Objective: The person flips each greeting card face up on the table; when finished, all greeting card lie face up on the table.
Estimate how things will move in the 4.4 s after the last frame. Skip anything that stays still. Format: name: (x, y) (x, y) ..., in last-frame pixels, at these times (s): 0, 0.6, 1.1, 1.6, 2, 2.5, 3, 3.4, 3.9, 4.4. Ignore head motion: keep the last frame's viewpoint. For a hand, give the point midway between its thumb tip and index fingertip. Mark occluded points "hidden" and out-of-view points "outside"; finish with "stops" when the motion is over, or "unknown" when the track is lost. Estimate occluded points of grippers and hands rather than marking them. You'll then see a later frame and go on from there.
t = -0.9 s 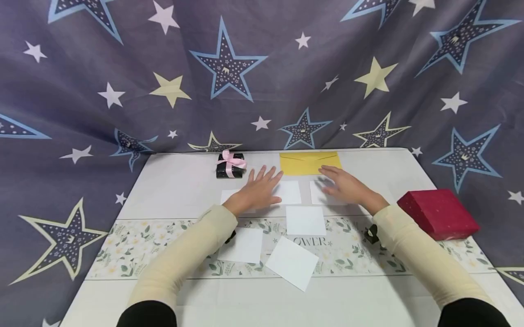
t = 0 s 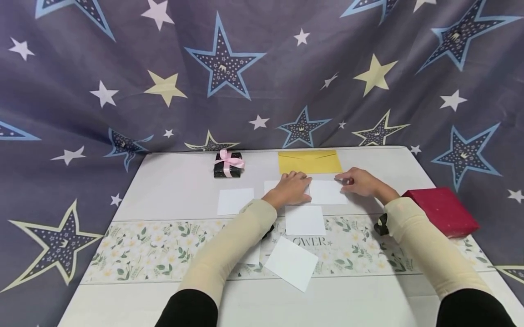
white greeting card with red blossoms: (328, 192) (328, 193) (328, 193) (328, 192) (328, 187) (328, 182) (328, 179) (328, 182) (327, 187) (326, 189)
left hand: (306, 187) (307, 191) (306, 192) (308, 187) (308, 180) (306, 175) (305, 181) (306, 181) (309, 190) (308, 193)

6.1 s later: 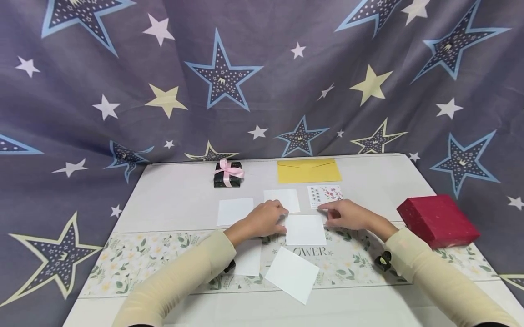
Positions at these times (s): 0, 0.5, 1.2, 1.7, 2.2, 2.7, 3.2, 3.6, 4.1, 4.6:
white greeting card with sunflowers: (305, 229) (305, 229) (306, 229) (306, 230) (306, 229) (308, 222) (310, 215) (313, 215) (319, 220) (325, 223)
left hand: (283, 221) (282, 231) (283, 228) (283, 229) (283, 224) (283, 215) (285, 217) (288, 215) (295, 217) (303, 226)
right hand: (315, 216) (314, 222) (313, 224) (315, 225) (316, 222) (319, 217) (323, 213) (328, 215) stops

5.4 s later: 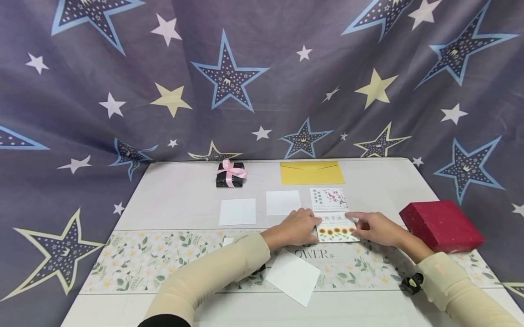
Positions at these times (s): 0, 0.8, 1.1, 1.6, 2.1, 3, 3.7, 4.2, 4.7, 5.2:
white greeting card with four red characters: (284, 203) (284, 203) (284, 203) (284, 203) (284, 203) (284, 203) (283, 203) (284, 202) (283, 198) (285, 191)
left hand: (315, 229) (316, 229) (314, 227) (292, 211) (268, 199) (263, 202) (263, 202) (263, 202) (262, 202) (260, 196)
right hand: (343, 223) (344, 225) (343, 224) (334, 213) (315, 201) (293, 193) (292, 195) (292, 192) (293, 191) (295, 189)

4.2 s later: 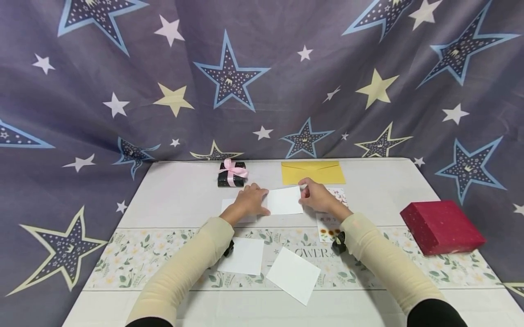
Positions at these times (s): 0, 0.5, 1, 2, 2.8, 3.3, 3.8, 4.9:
white greeting card with four red characters: (285, 201) (284, 197) (285, 191) (289, 191) (290, 198) stops
left hand: (264, 201) (263, 201) (261, 195) (270, 188) (274, 196) (274, 197) (273, 201) (274, 228)
right hand: (293, 192) (294, 190) (296, 188) (298, 193) (296, 198) (295, 199) (295, 200) (297, 221)

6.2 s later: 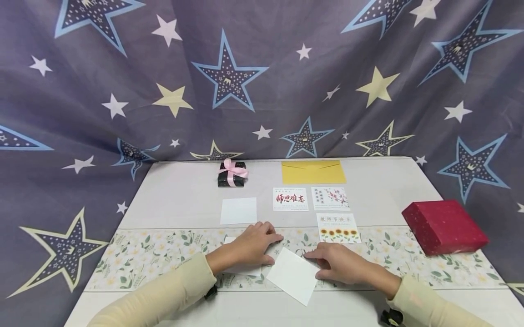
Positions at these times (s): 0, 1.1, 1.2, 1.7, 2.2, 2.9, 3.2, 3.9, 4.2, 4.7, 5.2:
white greeting card with long red inscription: (294, 276) (294, 276) (294, 277) (294, 271) (295, 241) (294, 218) (293, 221) (292, 229) stops
left hand: (275, 248) (276, 256) (275, 257) (277, 247) (275, 227) (270, 218) (269, 221) (274, 233) stops
right hand: (304, 265) (304, 265) (304, 265) (305, 260) (310, 239) (304, 220) (300, 222) (299, 228) (299, 228) (299, 229) (298, 219)

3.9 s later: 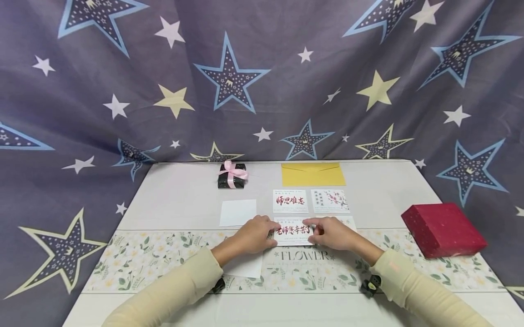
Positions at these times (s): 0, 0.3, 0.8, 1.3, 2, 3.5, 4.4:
left hand: (274, 234) (275, 235) (274, 235) (271, 233) (235, 212) (218, 210) (219, 204)
right hand: (299, 229) (300, 230) (300, 230) (299, 221) (275, 207) (249, 204) (249, 200)

